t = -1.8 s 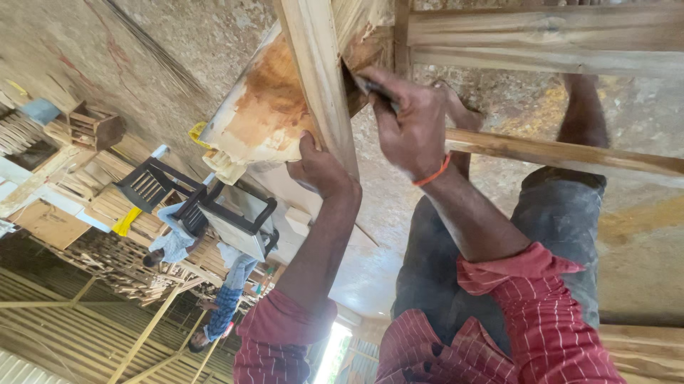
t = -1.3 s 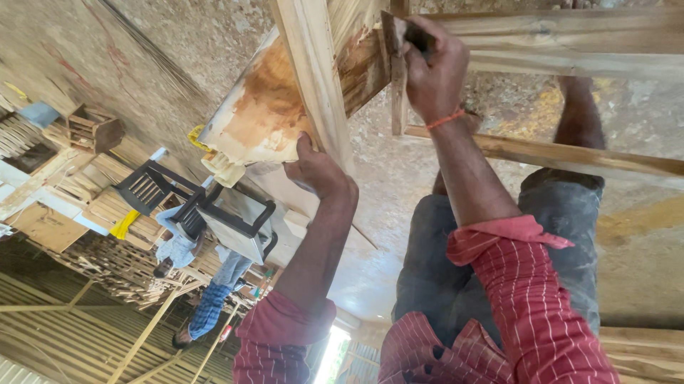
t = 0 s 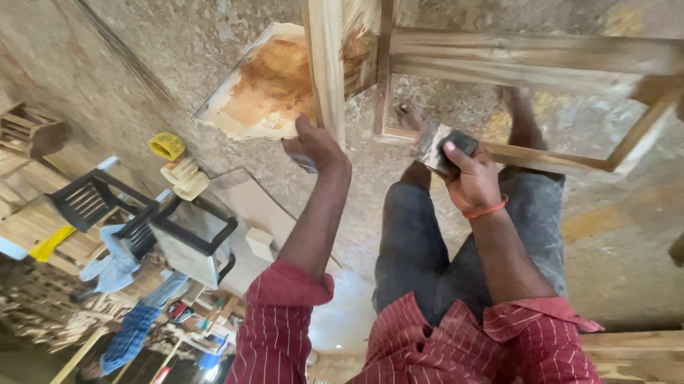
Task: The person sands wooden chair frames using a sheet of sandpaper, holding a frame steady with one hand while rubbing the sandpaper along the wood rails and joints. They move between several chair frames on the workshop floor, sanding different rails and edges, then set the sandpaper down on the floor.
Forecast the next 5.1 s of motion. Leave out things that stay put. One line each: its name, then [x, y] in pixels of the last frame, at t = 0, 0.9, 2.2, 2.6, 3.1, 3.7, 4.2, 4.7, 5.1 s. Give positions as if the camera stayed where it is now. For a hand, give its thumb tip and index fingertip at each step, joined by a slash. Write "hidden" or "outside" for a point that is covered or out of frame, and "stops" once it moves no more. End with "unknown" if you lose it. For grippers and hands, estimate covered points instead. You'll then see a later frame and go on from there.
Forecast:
orange-stained rectangular sheet: [289, 79] [275, 84] [290, 164] [250, 133] [185, 63] outside outside outside outside
small dark scraper: [445, 148] [456, 63] [408, 8] [436, 31] outside outside outside outside outside
left hand: [301, 117]/[306, 126] [238, 263]/[242, 242] [238, 239]/[242, 233] [179, 203]/[183, 199] [78, 129]/[78, 125] outside outside outside outside
right hand: [448, 146]/[445, 137] [408, 204]/[401, 185] [287, 162]/[292, 142] [300, 127]/[315, 109] outside outside outside outside outside

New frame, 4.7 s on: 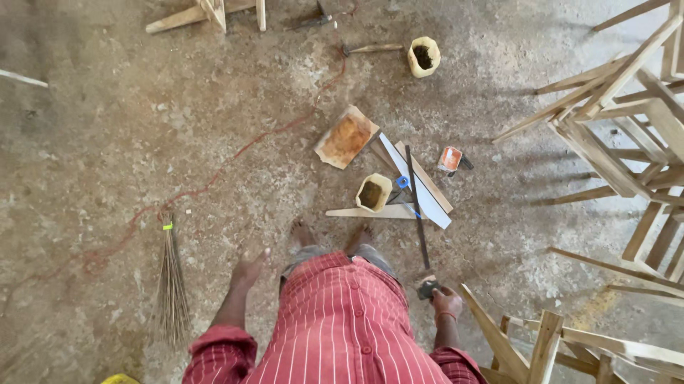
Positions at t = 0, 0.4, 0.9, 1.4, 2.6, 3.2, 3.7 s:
small dark scraper: [426, 287] [377, 223] [352, 149] stops
left hand: [272, 246]/[245, 247] [230, 264]/[229, 267] [236, 267]/[237, 266] [275, 248]/[269, 247] [218, 185]/[214, 187] [260, 206]/[250, 194] [223, 279]/[214, 280]
right hand: [431, 280]/[438, 277] [381, 218]/[387, 214] [372, 227]/[372, 223] [421, 284]/[419, 286] [375, 247]/[374, 250] [345, 182]/[349, 186] unknown

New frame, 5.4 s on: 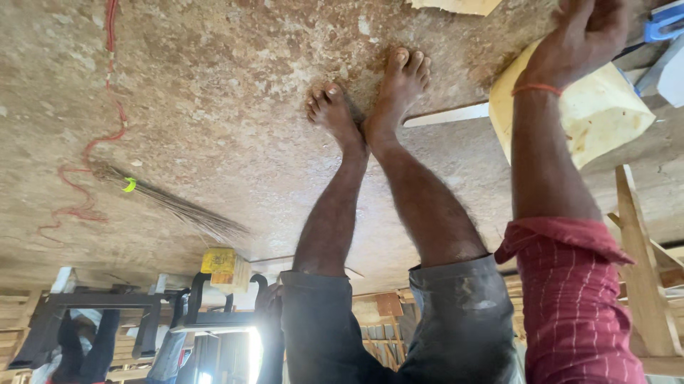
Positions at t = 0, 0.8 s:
left hand: [327, 98]/[318, 96] [265, 335]/[267, 322]
right hand: outside [484, 247]/[467, 263]

